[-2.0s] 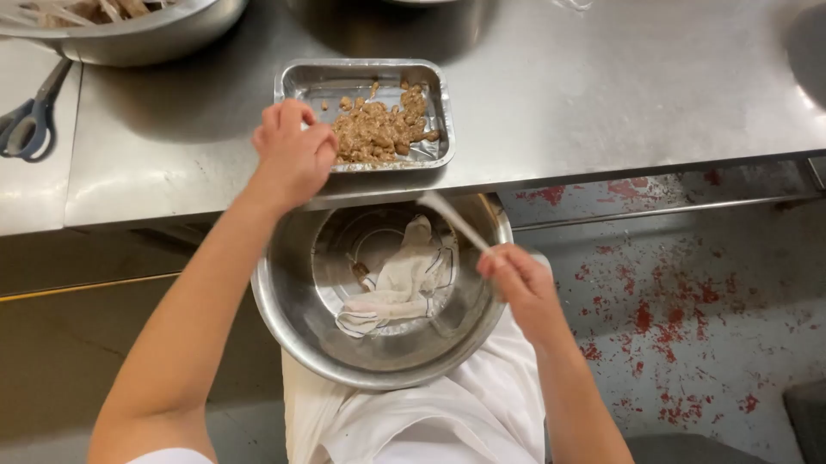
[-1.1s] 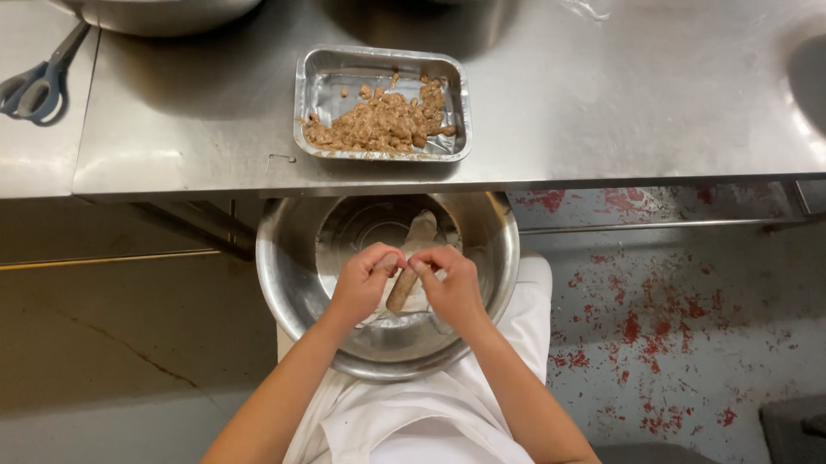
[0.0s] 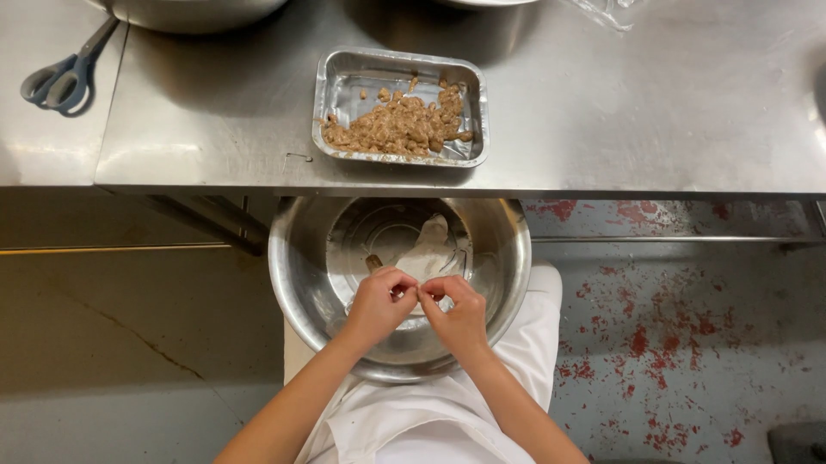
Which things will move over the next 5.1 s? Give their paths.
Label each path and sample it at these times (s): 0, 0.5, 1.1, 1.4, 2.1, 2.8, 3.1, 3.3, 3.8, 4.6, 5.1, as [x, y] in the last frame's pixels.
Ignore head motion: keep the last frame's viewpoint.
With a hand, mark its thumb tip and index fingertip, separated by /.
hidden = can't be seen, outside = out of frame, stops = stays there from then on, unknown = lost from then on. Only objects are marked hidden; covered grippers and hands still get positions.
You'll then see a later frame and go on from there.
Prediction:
white cloth: [427, 253] [427, 253] [460, 290] [448, 267] stops
plastic-wrapped sausage: [418, 294] [456, 299] [475, 295] [449, 263] hidden hidden hidden hidden hidden hidden hidden
plastic-wrapped sausage: [374, 263] [374, 263] [374, 263] [374, 263] [387, 264] [414, 317] [423, 306] [427, 291] [557, 293] [424, 300] [413, 296]
left hand: [416, 292]/[416, 289] [424, 267]/[427, 245] [471, 248]/[469, 248] [444, 283]/[448, 246] [357, 291]/[358, 275] [385, 233]/[393, 251] [376, 242]/[375, 229] [410, 287]/[421, 270] [419, 197]/[423, 191] [408, 264]/[419, 277] [297, 189]/[294, 157]
right hand: [420, 295]/[422, 292] [458, 274]/[451, 276] [474, 293]/[469, 286] [463, 262]/[455, 250] [397, 267]/[395, 263] [415, 291]/[408, 305] [417, 281]/[412, 298] [409, 281]/[399, 289] [536, 295]/[524, 304] [430, 271]/[425, 273] [434, 278]/[429, 279]

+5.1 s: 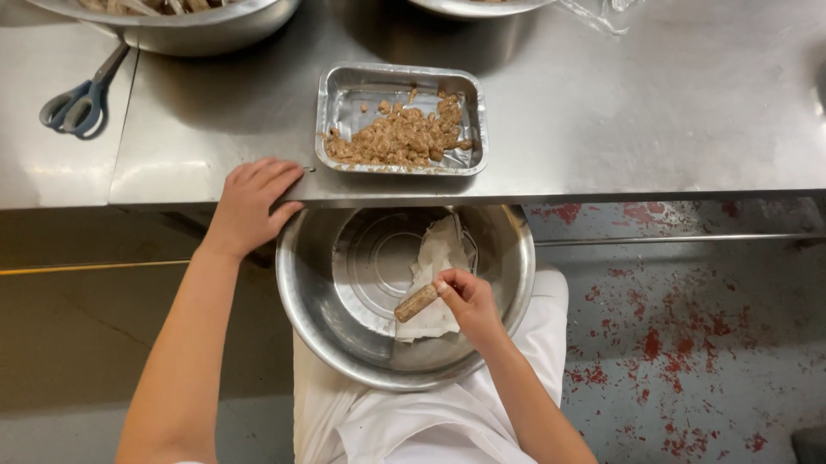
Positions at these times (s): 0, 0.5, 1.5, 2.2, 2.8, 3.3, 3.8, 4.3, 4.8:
white cloth: [435, 273] [435, 273] [435, 273] [435, 273] [473, 279] [436, 287] [431, 260] stops
plastic-wrapped sausage: [417, 303] [419, 282] [454, 297] [456, 312] [492, 321] [434, 323] outside hidden hidden
left hand: [304, 202]/[299, 171] [398, 261]/[405, 267] [447, 299]/[446, 300] [444, 311]/[449, 312] [476, 301]/[470, 283] [434, 269]/[439, 261] [312, 65]/outside outside outside
right hand: [439, 285]/[434, 286] [446, 269]/[441, 269] [452, 298]/[450, 290] [447, 318]/[442, 318] [479, 293]/[467, 297] [468, 305]/[459, 310] [526, 175]/[516, 162] outside [553, 15]/[569, 5]

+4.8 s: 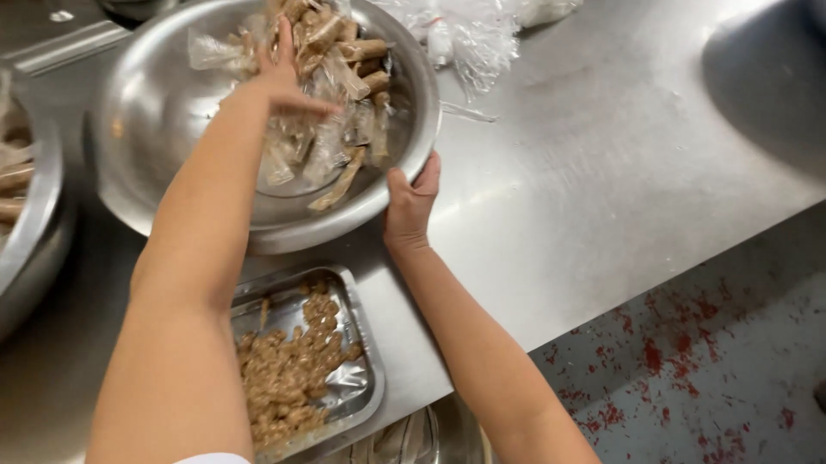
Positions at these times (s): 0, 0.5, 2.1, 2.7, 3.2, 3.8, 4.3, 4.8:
medium steel bowl: [265, 116] [261, 125] [256, 125] [272, 130] [261, 135] [256, 129] [274, 122] [257, 135]
bunch of wrapped sausages: [316, 110] [285, 108] outside outside outside hidden hidden hidden
bunch of wrapped sausages: hidden hidden [302, 126] [300, 138] [306, 280] outside hidden hidden
bunch of wrapped sausages: hidden hidden hidden hidden [309, 146] [309, 146] [309, 146] [319, 167]
left hand: [343, 111]/[277, 17] [253, 72]/[264, 52] [345, 204]/[316, 99] [301, 126]/[318, 118] unknown
right hand: [393, 170]/[409, 151] [385, 172]/[400, 148] [387, 218]/[421, 193] [384, 189]/[401, 166] [381, 178]/[401, 154] [385, 184]/[396, 164] [397, 179]/[407, 160] [393, 174]/[412, 155]

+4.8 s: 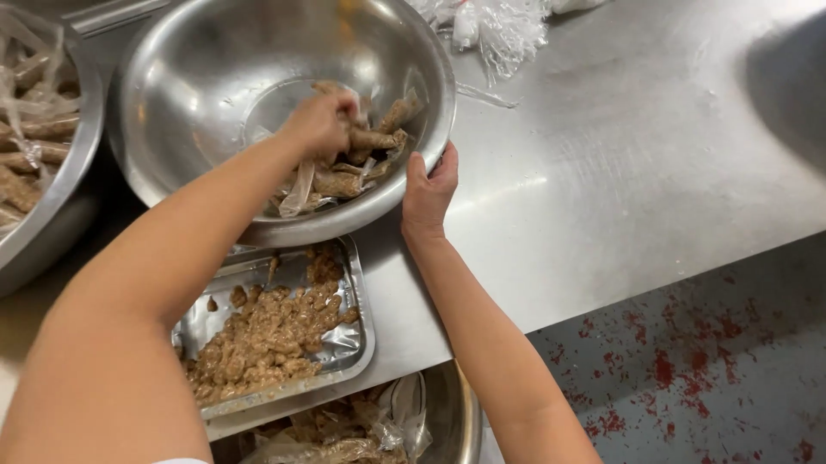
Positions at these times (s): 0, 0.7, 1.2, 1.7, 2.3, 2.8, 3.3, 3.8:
medium steel bowl: [284, 106] [282, 112] [289, 107] [287, 100] [311, 165] stops
bunch of wrapped sausages: [342, 144] [332, 416] [331, 450] [331, 450] [331, 450] hidden hidden hidden
small bunch of wrapped sausages: hidden [326, 157] [358, 151] [378, 133] [147, 328] outside hidden hidden
left hand: [344, 142]/[356, 117] outside [347, 188]/[337, 100] [375, 157]/[384, 143] [224, 420]/[220, 369] outside outside outside
right hand: [411, 155]/[433, 138] [409, 147]/[428, 130] [415, 151]/[438, 131] [417, 154]/[438, 137] [434, 175]/[457, 158] [415, 434]/[409, 428] outside outside

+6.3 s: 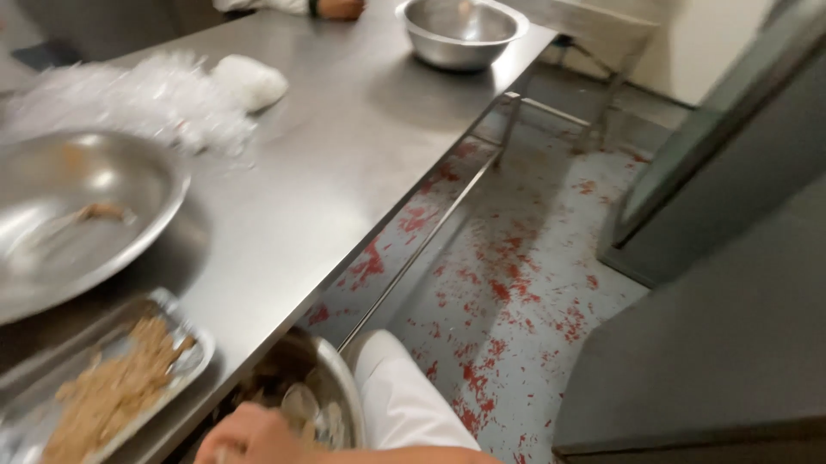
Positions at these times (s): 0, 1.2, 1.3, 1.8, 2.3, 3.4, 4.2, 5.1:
left hand: [265, 437]/[269, 445] outside outside outside outside outside outside outside
right hand: [223, 443]/[206, 460] [251, 460]/outside [255, 453]/[253, 458] outside outside outside [293, 447]/[293, 458] outside

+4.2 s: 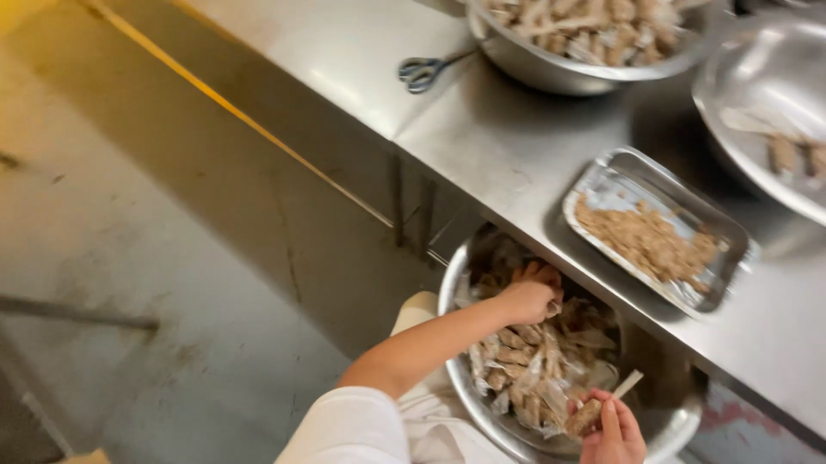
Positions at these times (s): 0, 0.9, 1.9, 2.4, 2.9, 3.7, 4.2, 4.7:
plastic-wrapped sausage: [585, 415] [570, 382] [620, 395] [587, 392] [605, 413] [612, 402] [637, 417] [599, 400]
left hand: [550, 309]/[556, 312] [575, 333]/[580, 318] [655, 369]/[654, 376] [604, 325]/[624, 309] [600, 407]/[598, 402] [620, 394]/[616, 411] [668, 422]/[667, 433] [615, 398]/[622, 390]
right hand: [610, 403]/[598, 401] [572, 376]/[563, 369] [647, 382]/[631, 364] [587, 392]/[573, 393] [598, 412]/[590, 421] [607, 387]/[599, 394] [628, 394]/[620, 409] [590, 403]/[593, 394]

